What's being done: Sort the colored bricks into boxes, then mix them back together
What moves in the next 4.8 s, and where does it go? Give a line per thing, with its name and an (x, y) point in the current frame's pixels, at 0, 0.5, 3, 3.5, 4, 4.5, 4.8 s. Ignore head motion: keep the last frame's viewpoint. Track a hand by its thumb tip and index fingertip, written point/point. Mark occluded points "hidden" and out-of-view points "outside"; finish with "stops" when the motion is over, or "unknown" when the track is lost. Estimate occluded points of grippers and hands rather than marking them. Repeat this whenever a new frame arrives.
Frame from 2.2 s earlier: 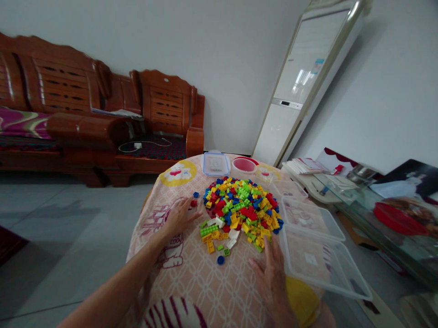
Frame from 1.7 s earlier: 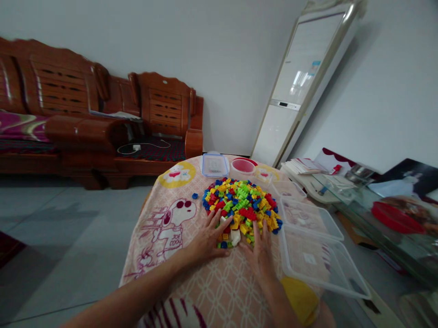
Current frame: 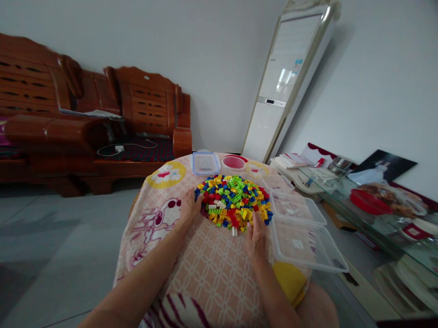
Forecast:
left hand: (203, 194)/(197, 186) (215, 200)/(209, 187) unknown
right hand: (250, 224)/(253, 211) (250, 226)/(255, 210) (248, 271)/(249, 259) (248, 271)/(249, 260) (245, 271)/(249, 258) (246, 273)/(246, 257) (246, 274)/(245, 257)

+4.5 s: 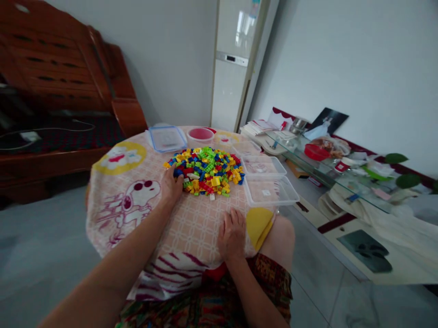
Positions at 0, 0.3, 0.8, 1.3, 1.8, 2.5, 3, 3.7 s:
left hand: (182, 175)/(177, 166) (182, 176)/(177, 166) (177, 180)/(176, 166) (204, 189)/(204, 176) (199, 183)/(200, 180) (205, 189)/(212, 183) (213, 190)/(214, 186) (213, 199)/(215, 194)

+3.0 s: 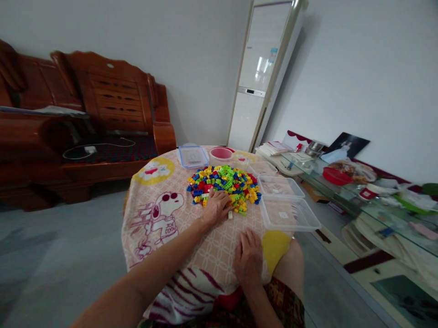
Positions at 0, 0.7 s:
left hand: (232, 207)/(232, 203) (231, 216)/(234, 211)

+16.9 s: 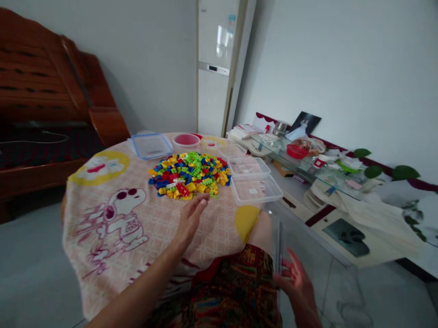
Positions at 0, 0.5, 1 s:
smartphone with charging cable: (279, 248) (220, 217) (239, 226)
left hand: (205, 201)/(209, 196) (210, 211)/(225, 211) (228, 215)/(249, 220)
right hand: (276, 271)/(287, 251) (217, 237)/(229, 211) unknown

